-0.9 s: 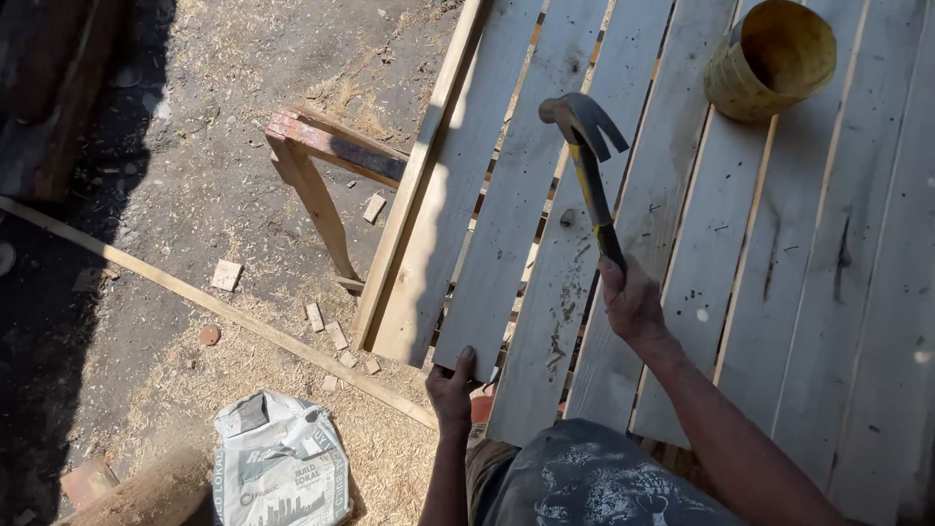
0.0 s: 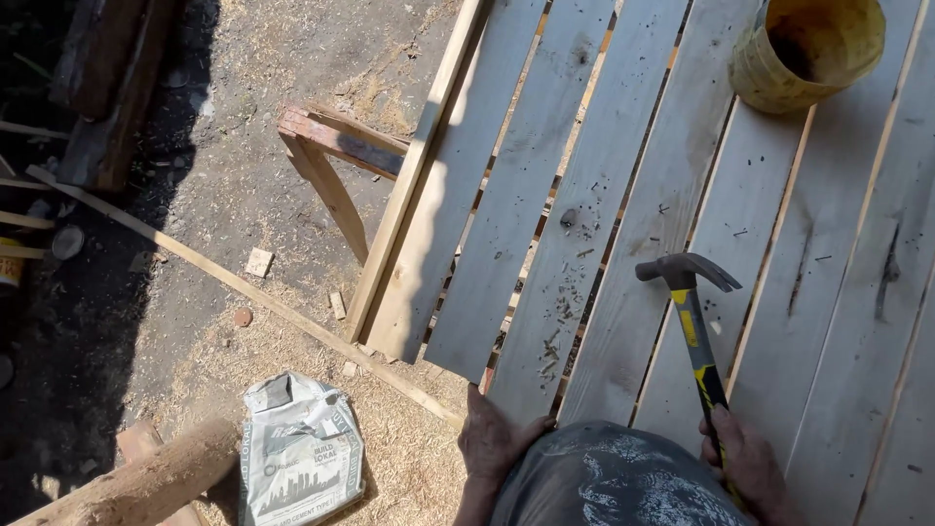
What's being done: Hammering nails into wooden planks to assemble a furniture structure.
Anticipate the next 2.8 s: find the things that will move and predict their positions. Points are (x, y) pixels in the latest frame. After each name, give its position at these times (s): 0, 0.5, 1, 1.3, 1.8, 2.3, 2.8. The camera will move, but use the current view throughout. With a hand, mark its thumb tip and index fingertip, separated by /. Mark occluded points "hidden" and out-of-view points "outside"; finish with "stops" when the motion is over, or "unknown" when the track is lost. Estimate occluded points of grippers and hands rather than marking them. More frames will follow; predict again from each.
yellow and black claw hammer: (697, 343) (671, 285) (689, 288) (703, 294) (691, 281) (658, 258) (611, 240)
left hand: (552, 422)/(468, 385) (541, 413)/(476, 381) (384, 308)/(361, 309) (402, 262)/(383, 273) (400, 275)/(379, 284) (391, 285)/(371, 296) (370, 300)/(351, 306)
right hand: (716, 407)/(699, 431) (690, 342)/(670, 366) (699, 361)/(681, 386) (711, 350)/(688, 371) (695, 351)/(680, 369) (659, 336)/(671, 342) (631, 315)/(642, 331)

